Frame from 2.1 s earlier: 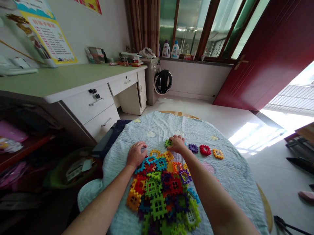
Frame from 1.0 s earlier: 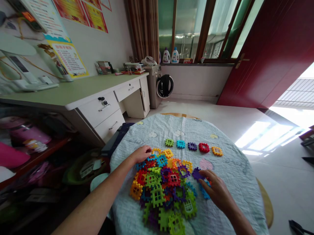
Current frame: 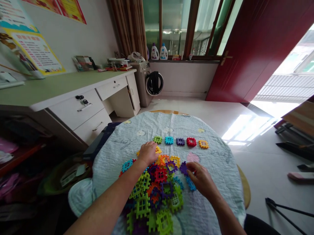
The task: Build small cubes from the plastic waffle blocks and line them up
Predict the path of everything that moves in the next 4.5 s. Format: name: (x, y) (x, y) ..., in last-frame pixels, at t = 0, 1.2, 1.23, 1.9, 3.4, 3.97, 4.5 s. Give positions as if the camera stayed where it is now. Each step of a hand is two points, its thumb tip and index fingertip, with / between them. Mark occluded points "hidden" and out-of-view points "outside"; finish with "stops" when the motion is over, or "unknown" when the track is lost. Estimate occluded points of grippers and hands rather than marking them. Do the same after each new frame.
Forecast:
orange waffle block: (189, 172) (189, 172) (189, 172) (189, 172) (189, 172) (195, 173) (195, 169)
blue window waffle block: (128, 166) (126, 165) (126, 165) (135, 163) stops
left hand: (157, 154)/(158, 148) (129, 167)/(129, 160) (129, 169)/(129, 161) (137, 162)/(139, 157) (136, 151)/(137, 151) (134, 153)/(135, 153) (133, 153)/(135, 153)
right hand: (188, 170)/(185, 169) (182, 171)/(179, 168) (182, 171)/(179, 168) (181, 173)/(179, 169) (190, 167)/(185, 164) (203, 170)/(200, 168) (196, 170)/(196, 164)

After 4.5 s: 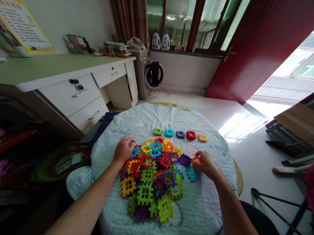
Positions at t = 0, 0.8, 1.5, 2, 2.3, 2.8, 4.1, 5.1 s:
orange waffle block: (197, 159) (194, 158) (195, 156) (195, 156) (195, 156) (195, 156) (194, 159) (153, 144)
orange waffle block: hidden hidden hidden (176, 143) (175, 154) (175, 154) (195, 156) hidden
left hand: (133, 143)/(135, 143) (133, 143)/(134, 143) (132, 144)/(134, 143) (132, 144)/(134, 144) (132, 144)/(134, 144) (131, 144)/(134, 144) (132, 144)/(134, 144) (150, 150)/(153, 140)
right hand: (195, 162)/(195, 156) (200, 156)/(193, 149) (173, 151)/(173, 144) (174, 148)/(175, 140) (179, 158)/(175, 157) (175, 159)/(169, 152) (194, 163)/(193, 157) (166, 155)/(164, 141)

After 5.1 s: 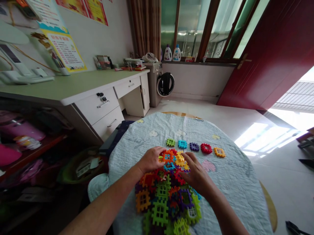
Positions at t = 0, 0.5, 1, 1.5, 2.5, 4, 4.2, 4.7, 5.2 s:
orange waffle block: (168, 157) (160, 140) stops
left hand: (164, 163)/(168, 152) (157, 145)/(160, 138) (159, 145)/(160, 140) (159, 144)/(160, 140) (157, 145)/(161, 134) (142, 156)/(143, 152) stops
right hand: (182, 170)/(179, 154) (216, 172)/(214, 170) (215, 171)/(213, 170) (215, 171)/(212, 170) (215, 171)/(213, 170) (219, 174)/(215, 170) stops

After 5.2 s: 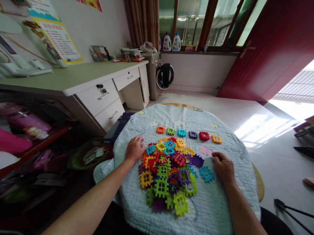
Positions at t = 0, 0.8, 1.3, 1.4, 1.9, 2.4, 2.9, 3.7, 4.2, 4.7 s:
blue window waffle block: (170, 145) (170, 145) (170, 145) (170, 145) (170, 145) (170, 145) (169, 145) (186, 156) (189, 155) hidden
right hand: (215, 157)/(212, 155) (215, 158)/(211, 155) (215, 158)/(211, 155) (215, 157)/(211, 155) (213, 157)/(210, 155) (197, 154)/(194, 153) (173, 146)/(166, 145) (184, 149)/(183, 149) (194, 155)/(192, 150) (175, 151)/(170, 151)

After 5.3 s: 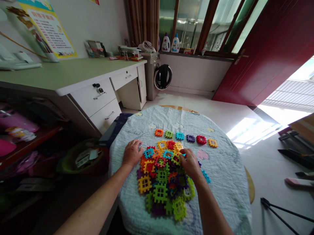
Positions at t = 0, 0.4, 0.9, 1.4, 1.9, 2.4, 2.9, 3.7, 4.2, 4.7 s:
blue open-frame waffle block: (168, 155) (168, 155) (168, 155) (167, 154) (166, 154) (171, 152) (186, 155) (187, 143) (179, 135) (180, 136)
right hand: (180, 154)/(179, 153) (175, 163)/(177, 155) (180, 162)/(177, 156) (167, 158)/(166, 152) (167, 160)/(166, 154) (171, 156)/(170, 145) (186, 161)/(183, 151) (186, 147)/(184, 138) (180, 139)/(177, 132) (179, 160)/(176, 153)

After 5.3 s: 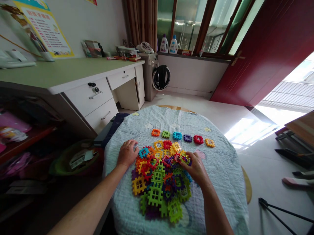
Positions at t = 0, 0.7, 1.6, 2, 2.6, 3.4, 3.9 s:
green open-frame waffle block: (184, 159) (173, 156) (173, 156) (173, 156) (173, 156) (173, 156) hidden
green window waffle block: (158, 177) (158, 177) (172, 165) (179, 162) (180, 161) (183, 161) (177, 167)
right hand: (181, 161)/(184, 154) (182, 168)/(178, 166) (175, 162)/(172, 163) (183, 163)/(182, 158) (178, 165)/(180, 156) (179, 163)/(182, 155) (172, 169)/(173, 160)

